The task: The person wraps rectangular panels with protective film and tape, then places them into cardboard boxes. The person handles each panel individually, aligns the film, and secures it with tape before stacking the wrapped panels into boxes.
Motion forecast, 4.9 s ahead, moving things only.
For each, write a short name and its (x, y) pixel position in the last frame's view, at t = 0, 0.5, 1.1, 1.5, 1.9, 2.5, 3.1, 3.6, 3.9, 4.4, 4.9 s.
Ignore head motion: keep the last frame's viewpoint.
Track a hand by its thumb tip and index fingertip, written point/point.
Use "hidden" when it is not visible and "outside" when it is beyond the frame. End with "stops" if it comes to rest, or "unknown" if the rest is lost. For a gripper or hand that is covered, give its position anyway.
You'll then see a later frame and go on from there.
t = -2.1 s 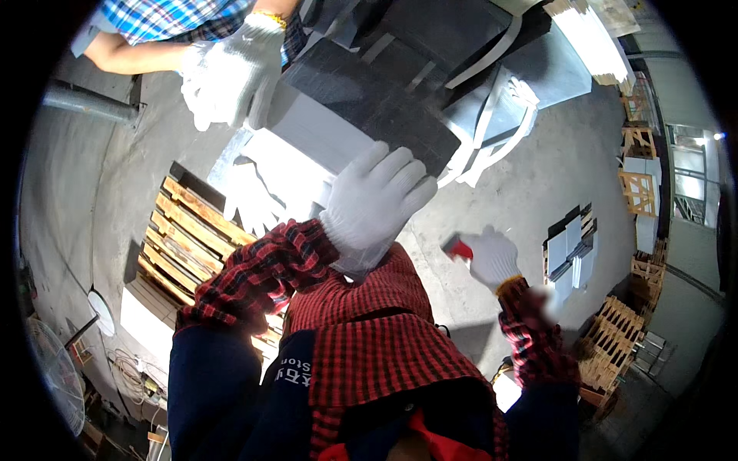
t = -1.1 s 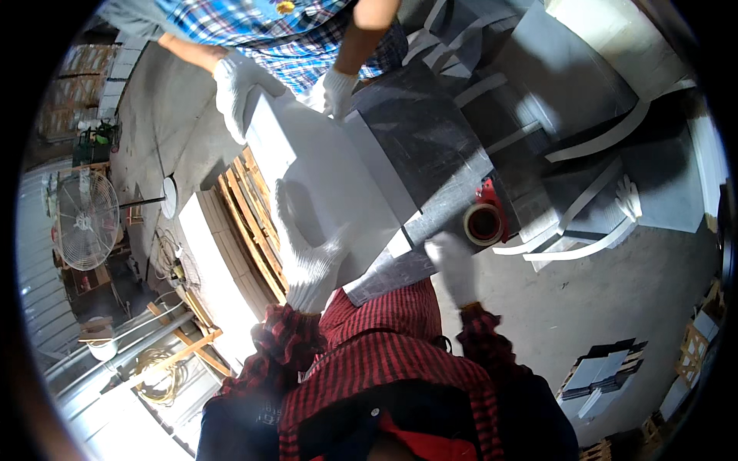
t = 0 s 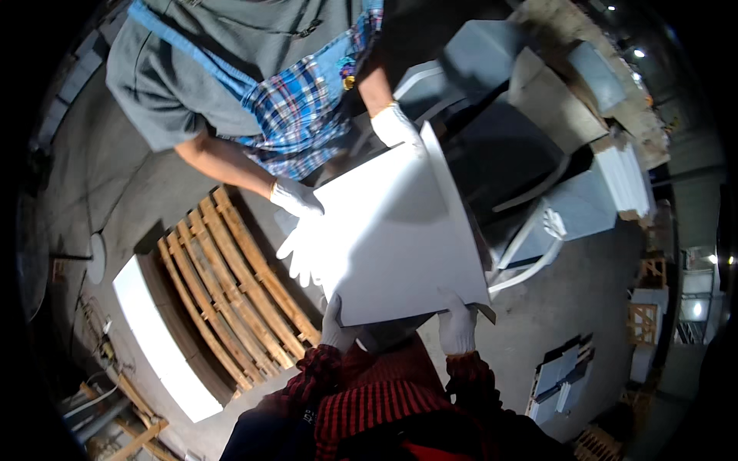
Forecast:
white cardboard box: (398, 236) (407, 239) (420, 256) (420, 252) (428, 257) (436, 264) (436, 272) (420, 263) (431, 278) (436, 269) (427, 268)
left hand: (330, 295)/(347, 291) (382, 304)/(379, 297) (395, 277)/(388, 260) (397, 278)/(382, 257) (425, 287)/(400, 243) (428, 286)/(409, 242) (432, 281)/(419, 245) (378, 276)/(374, 259) (408, 294)/(445, 269) (421, 309)/(449, 287) (412, 306)/(448, 290)
right hand: (445, 292)/(449, 279) (401, 329)/(415, 311) (449, 322)/(435, 299) (427, 314)/(434, 286) (423, 312)/(425, 296) (438, 307)/(437, 295) (437, 324)/(444, 291) (418, 339)/(423, 312) (413, 329)/(422, 307) (417, 322)/(461, 303) (445, 346)/(461, 306)

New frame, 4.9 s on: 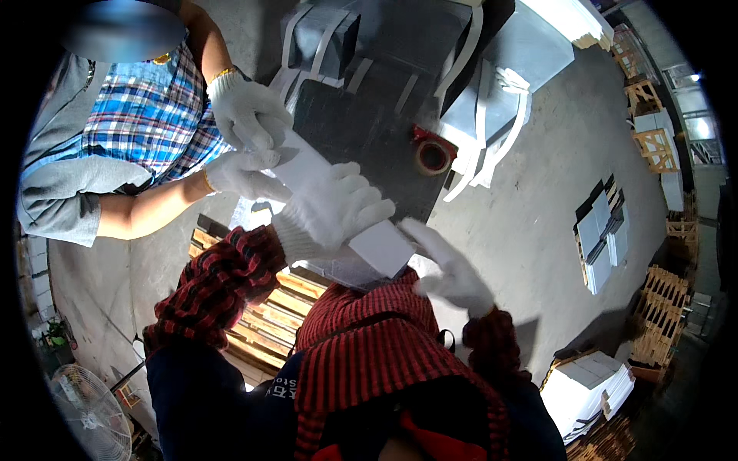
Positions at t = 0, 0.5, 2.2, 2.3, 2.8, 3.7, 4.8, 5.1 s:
white cardboard box: (334, 202) (342, 189) (328, 201) (328, 201) (328, 201) (324, 153) (346, 199) (347, 199)
red tape dispenser: (434, 152) (424, 157) (487, 246) (487, 245) (458, 303) (311, 209) (426, 301) (438, 315)
left hand: (364, 241)/(387, 207) (332, 223)/(354, 199) (430, 195)/(455, 206) (429, 194)/(453, 205) (350, 198)/(356, 186) (265, 108)/(273, 116) (330, 203)/(363, 171) (316, 188)/(359, 168)
right hand: (413, 271)/(418, 215) (430, 161)/(440, 151) (491, 261)/(519, 224) (490, 262)/(519, 224) (482, 318)/(483, 281) (349, 240)/(331, 183) (445, 331)/(442, 293) (452, 345)/(450, 310)

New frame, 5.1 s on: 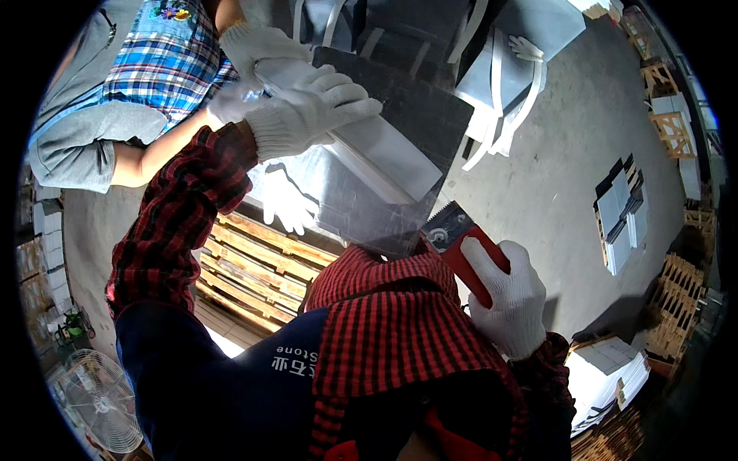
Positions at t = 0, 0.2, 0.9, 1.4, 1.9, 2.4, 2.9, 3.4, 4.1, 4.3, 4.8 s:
white cardboard box: (363, 142) (366, 141) (350, 131) (357, 131) (350, 144) (331, 128) (325, 137) (311, 186) (303, 211) (302, 223) (315, 308)
red tape dispenser: (460, 244) (465, 252) (450, 240) (506, 275) (443, 127) (441, 126) (443, 127) (443, 127) (443, 127) hidden hidden
left hand: (332, 131)/(374, 106) (330, 143)/(372, 104) (427, 198)/(432, 165) (433, 187)/(439, 182) (405, 192)/(394, 185) (416, 168)/(323, 144) (389, 169)/(313, 160) (355, 227)/(296, 241) (311, 275)/(291, 264) (318, 277)/(294, 253) (325, 340)/(318, 314)
right hand: (477, 290)/(473, 244) (478, 294)/(475, 254) (458, 272)/(455, 237) (507, 275)/(511, 267) (455, 133)/(451, 109) (446, 121)/(453, 100) (385, 146)/(385, 147) (360, 149)/(367, 163) (379, 171)/(378, 163) (375, 161)/(379, 152) (364, 229)/(367, 223)

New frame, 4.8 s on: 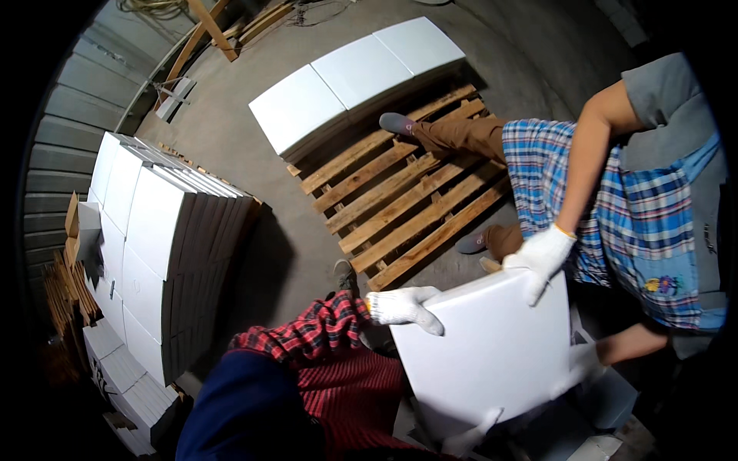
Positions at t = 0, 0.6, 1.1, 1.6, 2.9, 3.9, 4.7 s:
white cardboard box: (484, 352) (354, 181) (315, 135) (302, 126) (304, 108) (303, 102) (303, 102)
left hand: (439, 334)/(453, 317) (283, 164)/(297, 162) (269, 113)/(272, 117) (271, 104)/(262, 107) (273, 109)/(263, 96) (232, 199)/(237, 198) (373, 377)/(373, 375)
right hand: (500, 409)/(486, 390) (423, 235)/(401, 233) (355, 155)/(345, 162) (329, 154)/(325, 160) (320, 150)/(335, 161) (286, 276)/(304, 274) (297, 387)/(303, 383)

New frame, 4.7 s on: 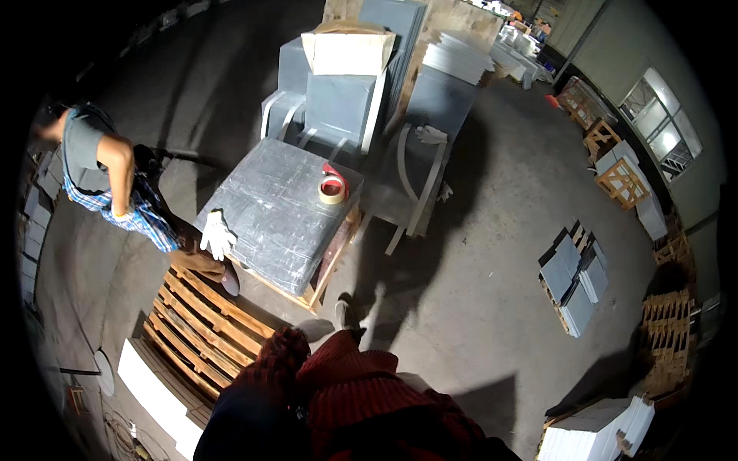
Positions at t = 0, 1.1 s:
red tape dispenser: (333, 187) (300, 239)
left hand: (331, 335)/(335, 333) (318, 241)/(312, 234)
right hand: (397, 381)/(395, 376) (455, 238)/(454, 243)

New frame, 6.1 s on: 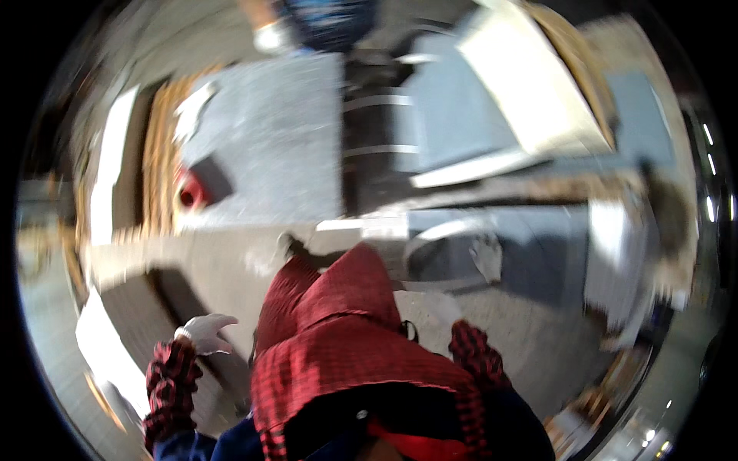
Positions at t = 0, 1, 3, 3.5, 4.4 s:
gray square stone panel: (542, 254) (549, 247) (400, 244) (311, 251) (295, 254)
left hand: (232, 349)/(234, 319) (304, 207)/(304, 169) (343, 255)/(343, 256) (248, 256)/(264, 259) (237, 275)/(251, 284)
right hand: (437, 286)/(436, 284) (545, 270)/(568, 269) (426, 287)/(435, 270) (360, 239)/(368, 242) (476, 256)/(489, 241)

